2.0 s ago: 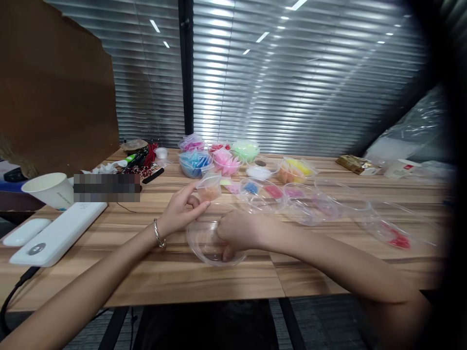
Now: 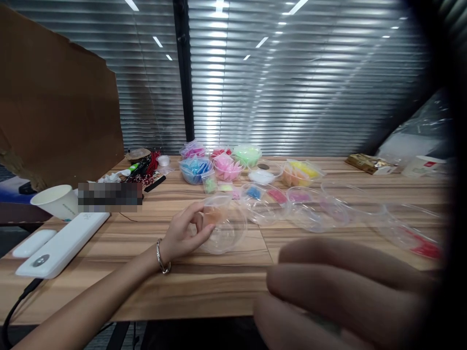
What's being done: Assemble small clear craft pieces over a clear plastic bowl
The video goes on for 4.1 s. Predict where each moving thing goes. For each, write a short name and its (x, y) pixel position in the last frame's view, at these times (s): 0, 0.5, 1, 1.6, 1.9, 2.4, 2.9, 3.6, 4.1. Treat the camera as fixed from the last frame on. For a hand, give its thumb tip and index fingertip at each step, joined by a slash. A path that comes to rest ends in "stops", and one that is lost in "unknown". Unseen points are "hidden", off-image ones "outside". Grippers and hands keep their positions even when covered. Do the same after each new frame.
small bag of orange beads: (214, 213) (185, 181) (195, 185) stops
clear plastic bowl: (221, 226) (221, 226) (221, 226) (221, 226) (221, 226) (221, 226) (208, 234) (187, 193) (192, 169)
clear plastic bowl: (263, 206) (263, 206) (263, 206) (263, 206) (263, 206) (260, 205) (257, 206) (238, 229) (234, 256)
left hand: (210, 226)/(208, 208) (186, 189)/(182, 184) (190, 193)/(188, 188) (191, 187)/(188, 181) (190, 187)/(185, 178) (189, 185)/(189, 183) (203, 204)/(205, 205) (176, 180)/(176, 178) (172, 175)/(168, 174)

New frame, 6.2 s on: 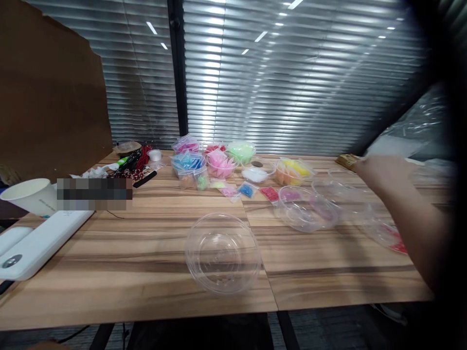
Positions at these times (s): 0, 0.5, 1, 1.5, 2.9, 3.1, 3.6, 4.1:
small bag of pink beads: (230, 192) (230, 192) (230, 192) (212, 200) (194, 199) (189, 207) (190, 212) (194, 212)

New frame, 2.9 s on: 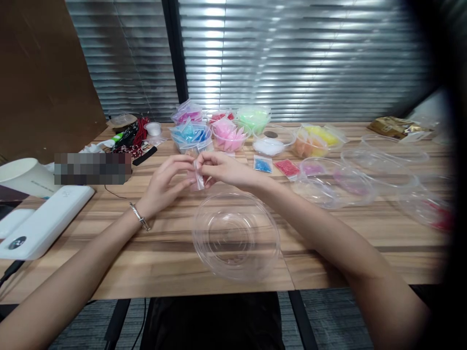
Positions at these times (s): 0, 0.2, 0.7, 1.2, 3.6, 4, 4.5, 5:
small bag of pink beads: (198, 176) (193, 185) (194, 191) (200, 192) (187, 175) (178, 178) stops
left hand: (195, 181)/(197, 170) (192, 177)/(189, 168) (191, 177)/(195, 172) (190, 179)/(196, 178) (194, 181)/(180, 154) (183, 167)/(173, 155) stops
right hand: (195, 169)/(198, 172) (195, 176)/(195, 176) (193, 182)/(204, 183) (194, 177)/(201, 180) (234, 242)/(233, 252) (200, 147)/(198, 146) (189, 139)/(187, 138) (191, 139)/(187, 140)

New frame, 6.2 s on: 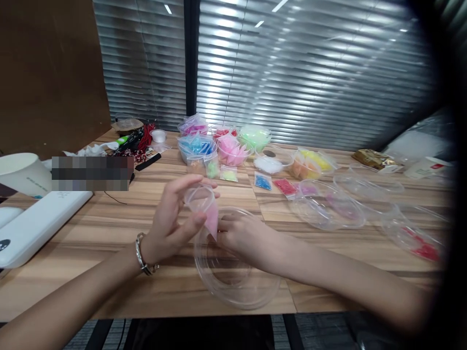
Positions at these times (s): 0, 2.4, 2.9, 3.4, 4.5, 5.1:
small bag of pink beads: (206, 211) (211, 217) (212, 216) (211, 218) (211, 225) (210, 229)
left hand: (203, 218)/(201, 179) (219, 234)/(218, 192) (219, 236)/(219, 194) (220, 234)/(219, 196) (223, 242)/(221, 196) (223, 245)/(224, 199)
right hand: (216, 241)/(217, 243) (237, 236)/(241, 242) (235, 257)/(222, 263) (234, 254)/(231, 263) (233, 221)/(234, 223) (224, 220)/(218, 224)

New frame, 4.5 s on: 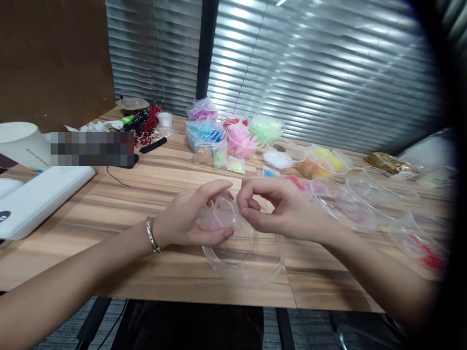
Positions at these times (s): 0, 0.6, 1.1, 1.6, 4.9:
small bag of pink beads: (220, 215) (219, 220) (220, 217) (220, 216) (211, 163)
left hand: (231, 234)/(234, 186) (230, 237)/(237, 189) (231, 237)/(235, 189) (230, 233)/(232, 189) (203, 163)/(196, 163)
right hand: (244, 213)/(246, 215) (234, 211)/(228, 215) (245, 194)/(243, 201) (234, 222)/(232, 231) unknown

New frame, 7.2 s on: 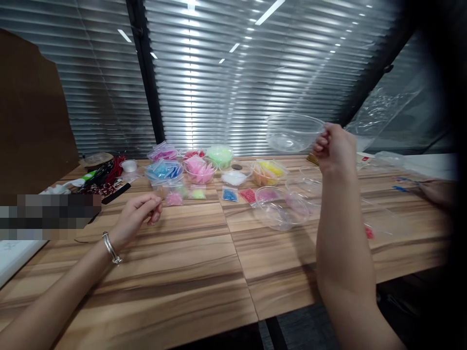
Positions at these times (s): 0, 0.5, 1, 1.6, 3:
clear plastic bowl: (295, 133) (308, 157) (321, 181) stops
clear plastic bowl: (277, 209) (277, 209) (277, 209) (267, 209) (207, 234)
left hand: (159, 199)/(158, 212) (166, 204)/(162, 216) (168, 206)/(165, 218) (173, 211)/(168, 222) (170, 207)/(165, 223)

